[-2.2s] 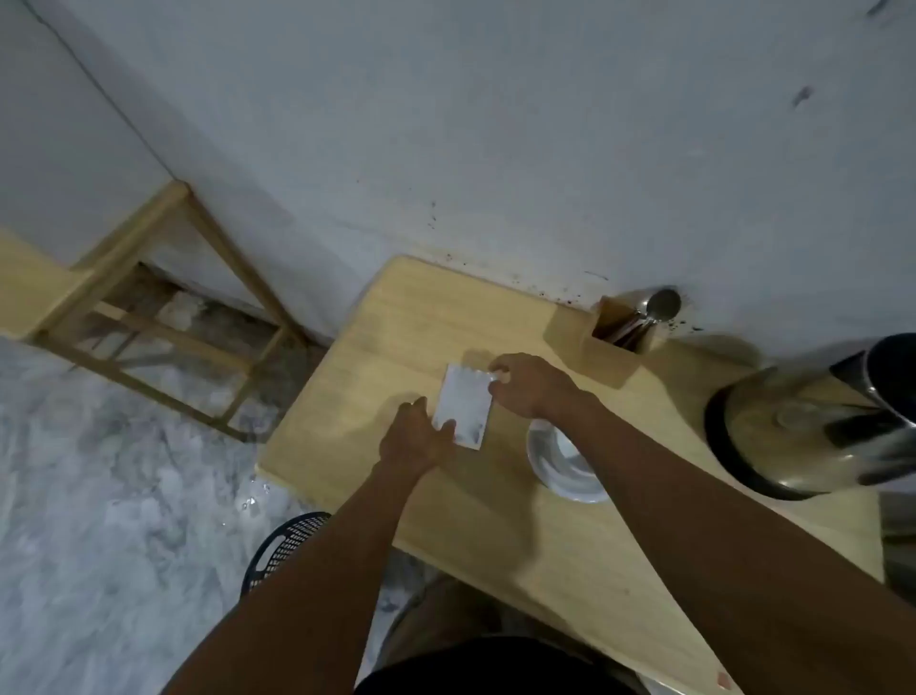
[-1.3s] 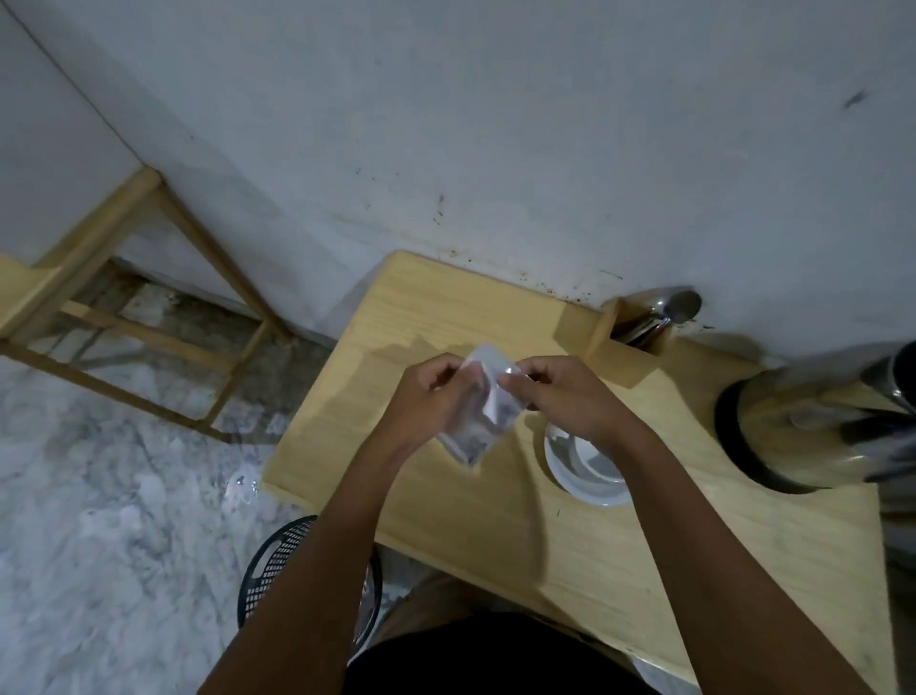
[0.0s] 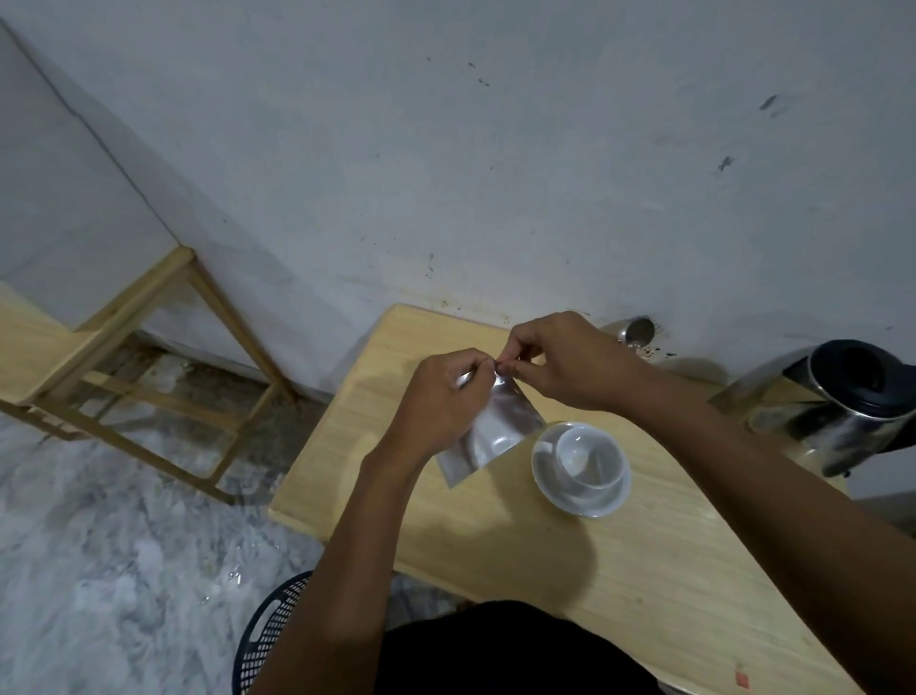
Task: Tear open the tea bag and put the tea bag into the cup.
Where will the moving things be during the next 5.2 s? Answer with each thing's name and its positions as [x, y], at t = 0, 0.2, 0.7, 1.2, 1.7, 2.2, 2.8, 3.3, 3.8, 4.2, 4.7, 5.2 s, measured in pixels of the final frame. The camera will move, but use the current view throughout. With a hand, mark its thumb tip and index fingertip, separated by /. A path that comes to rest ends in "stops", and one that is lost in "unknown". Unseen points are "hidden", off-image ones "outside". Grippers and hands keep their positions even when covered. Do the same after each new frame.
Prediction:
silver foil tea sachet: [490, 428] [488, 426] [496, 428] [502, 420] [489, 419] [476, 404] [423, 409] [433, 432] [538, 429] [605, 464] [618, 459] [607, 442]
left hand: [487, 362]/[501, 382] [485, 359]/[508, 374] [487, 356]/[508, 375] [497, 352]/[515, 366] [490, 349]/[509, 362] [474, 342]/[489, 360] [404, 368]/[423, 372] [413, 393]/[426, 388] [532, 415]/[522, 429] [603, 450]/[572, 469] [558, 452]/[544, 436] [546, 449]/[556, 446]
right hand: [501, 366]/[502, 374] [503, 368]/[499, 373] [510, 365]/[507, 366] [509, 364]/[512, 367] [505, 362]/[504, 363] [525, 374]/[518, 373] [496, 421]/[492, 428] [493, 413]/[480, 414] [570, 447]/[565, 440] [607, 514]/[614, 485] [641, 492]/[632, 498] [646, 460]/[641, 453]

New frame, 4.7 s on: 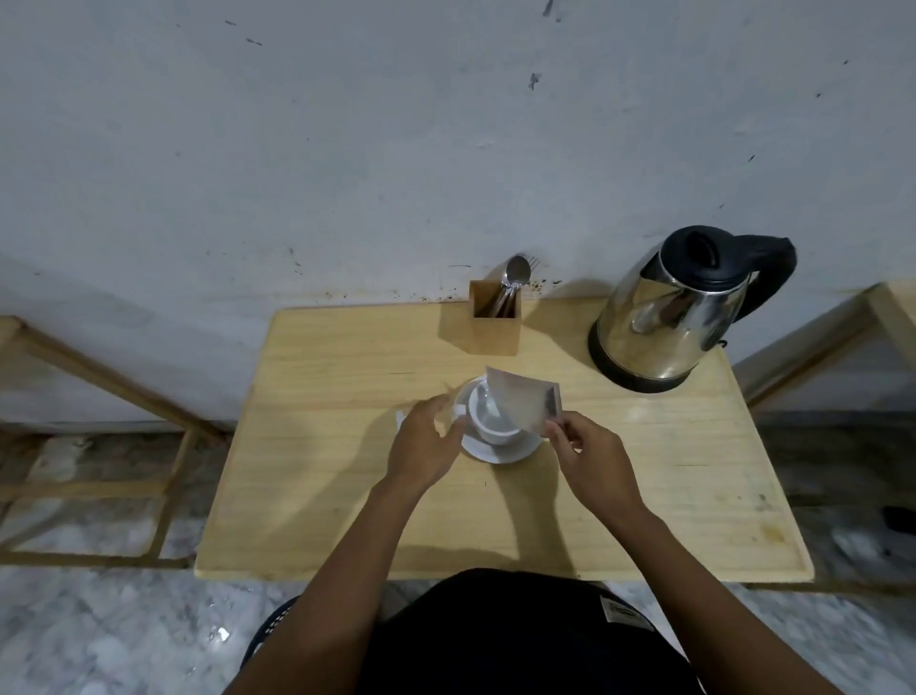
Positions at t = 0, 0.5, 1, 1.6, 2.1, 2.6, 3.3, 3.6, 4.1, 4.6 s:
silver foil tea sachet: [522, 400] [510, 387] [510, 386] [505, 392] [504, 374] [505, 383] [505, 382] [499, 388] [506, 391] [507, 387]
left hand: [466, 412]/[454, 400] [459, 411]/[468, 405] [462, 414]/[471, 408] [476, 383]/[481, 375] [478, 380]/[484, 397] [484, 382]/[483, 393] [488, 383]/[489, 389] [499, 389]/[492, 383] [512, 390]/[493, 400] [514, 386]/[486, 404]
right hand: [549, 424]/[544, 431] [547, 392]/[542, 387] [545, 380]/[536, 371] [529, 378]/[521, 374] [528, 371]/[527, 370] [529, 369]/[526, 370] [529, 369]/[526, 370] [525, 378]/[519, 378] [531, 374]/[525, 365] [529, 374]/[520, 364]

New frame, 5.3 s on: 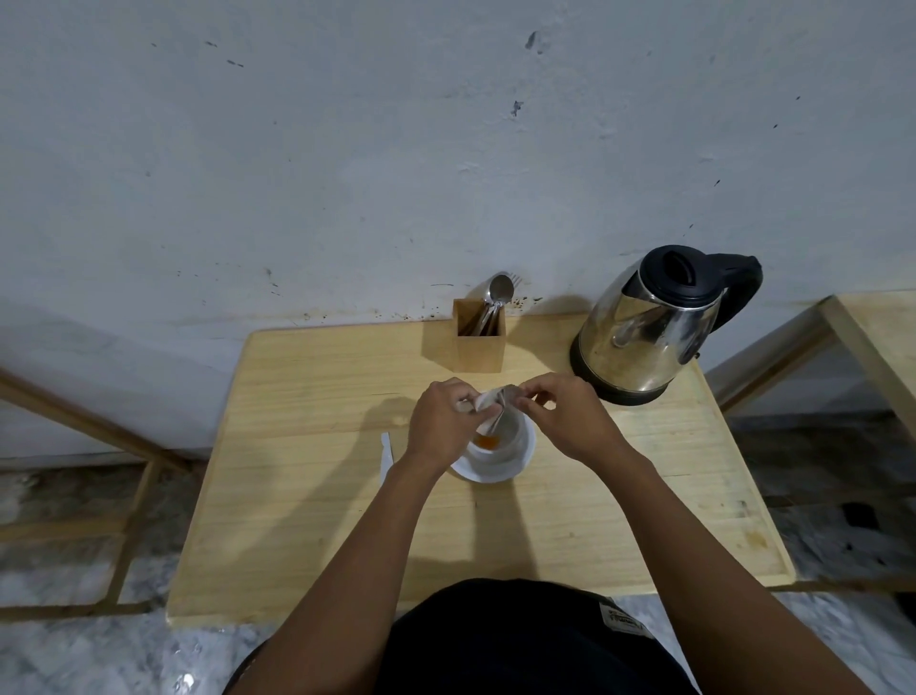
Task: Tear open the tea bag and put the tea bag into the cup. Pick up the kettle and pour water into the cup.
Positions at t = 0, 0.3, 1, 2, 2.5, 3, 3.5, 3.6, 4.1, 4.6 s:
silver foil tea sachet: [490, 406] [493, 402] [495, 394] [388, 392] [394, 453] [389, 446] stops
left hand: [501, 408]/[485, 416] [493, 406]/[482, 413] [488, 396]/[473, 412] [385, 408]/[382, 416] [380, 447]/[346, 417] [409, 473]/[400, 449] [472, 421]/[464, 419] [468, 418]/[465, 419] [455, 421]/[459, 444] [455, 422]/[462, 442]
right hand: [517, 398]/[512, 396] [517, 393]/[515, 392] [525, 391]/[521, 391] [486, 419]/[491, 415] [463, 440]/[493, 392] [465, 444]/[492, 404] [546, 396]/[550, 385] [588, 382]/[583, 379] [711, 282]/[719, 264] [705, 258]/[705, 265]

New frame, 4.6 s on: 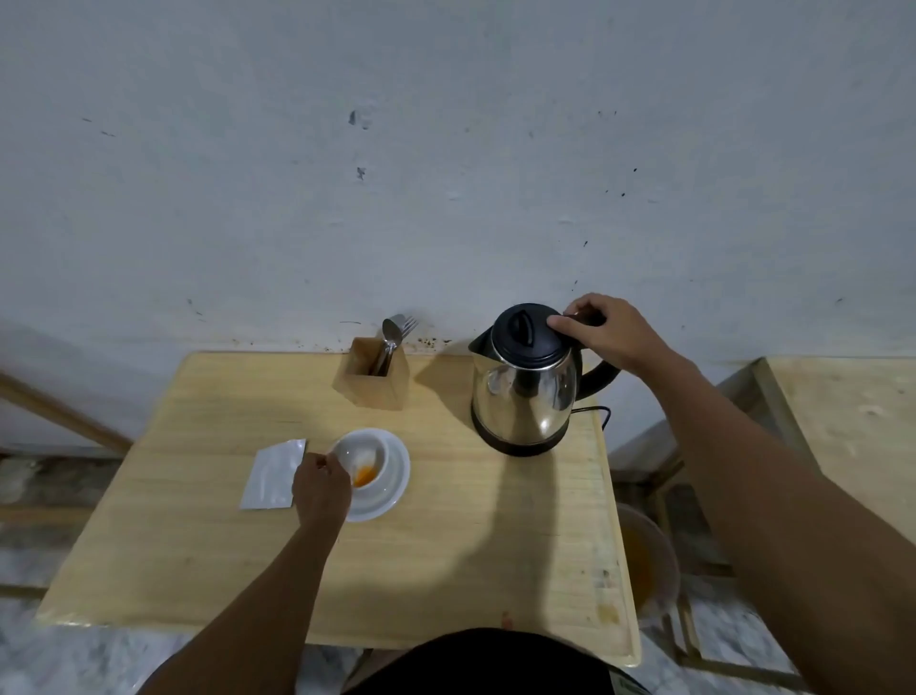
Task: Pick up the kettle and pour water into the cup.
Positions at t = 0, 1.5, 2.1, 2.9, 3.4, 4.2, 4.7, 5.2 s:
steel electric kettle with black lid and handle: [525, 378] [500, 389] [456, 435] [447, 453] [452, 446] stops
right hand: [548, 319]/[565, 324] [514, 322]/[573, 349] [421, 372]/[491, 383] [388, 393]/[459, 393] stops

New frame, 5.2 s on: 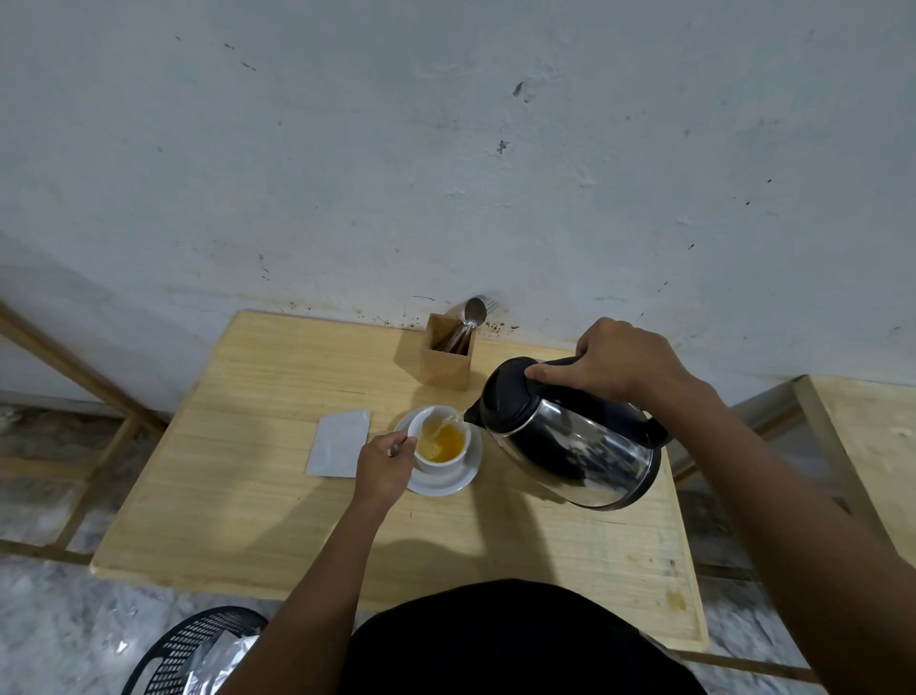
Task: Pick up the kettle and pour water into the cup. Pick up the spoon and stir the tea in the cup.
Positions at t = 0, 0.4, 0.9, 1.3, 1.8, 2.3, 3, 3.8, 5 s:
steel electric kettle with black lid and handle: [570, 433] [570, 434] [567, 434] [558, 424] [583, 390] [611, 362] [610, 365] [604, 373] [615, 370]
right hand: [526, 368]/[599, 375] [525, 369]/[600, 375] [535, 366]/[604, 375] [574, 357]/[630, 387] [650, 332]/[675, 382] [686, 301]/[697, 348] [692, 307]/[704, 347] [707, 313]/[689, 320] [475, 313]/[473, 318]

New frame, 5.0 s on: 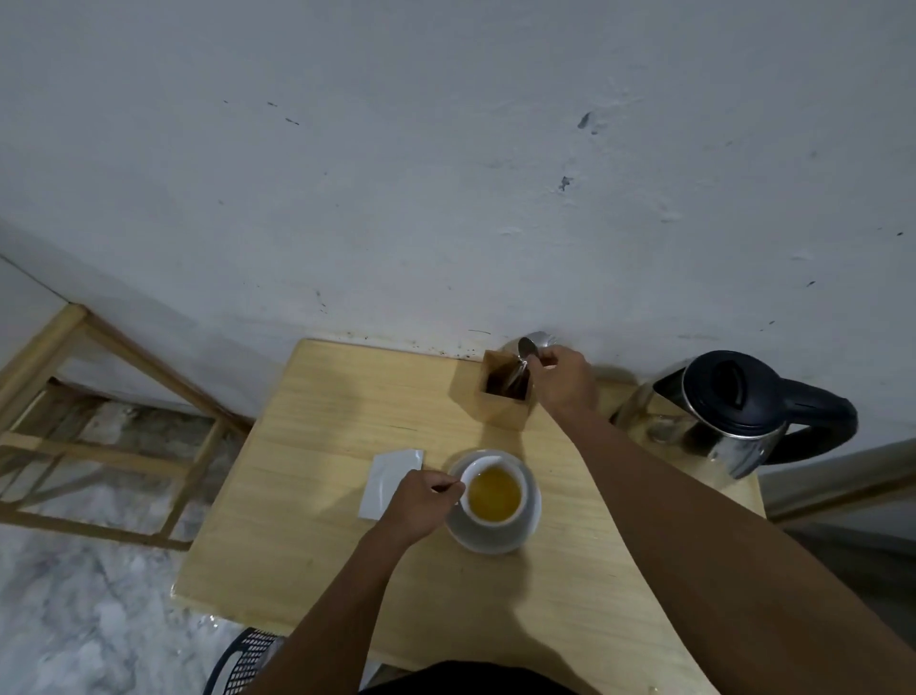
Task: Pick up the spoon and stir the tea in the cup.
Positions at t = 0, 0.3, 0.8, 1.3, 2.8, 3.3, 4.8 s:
metal spoon: [521, 365] [568, 358] [601, 494] [582, 523] [495, 486] [488, 490] [488, 504]
right hand: [534, 354]/[531, 358] [558, 354]/[560, 350] [585, 462]/[576, 450] [570, 507]/[557, 523] [511, 472]/[512, 472] [501, 477]/[506, 476] [502, 496]/[506, 480]

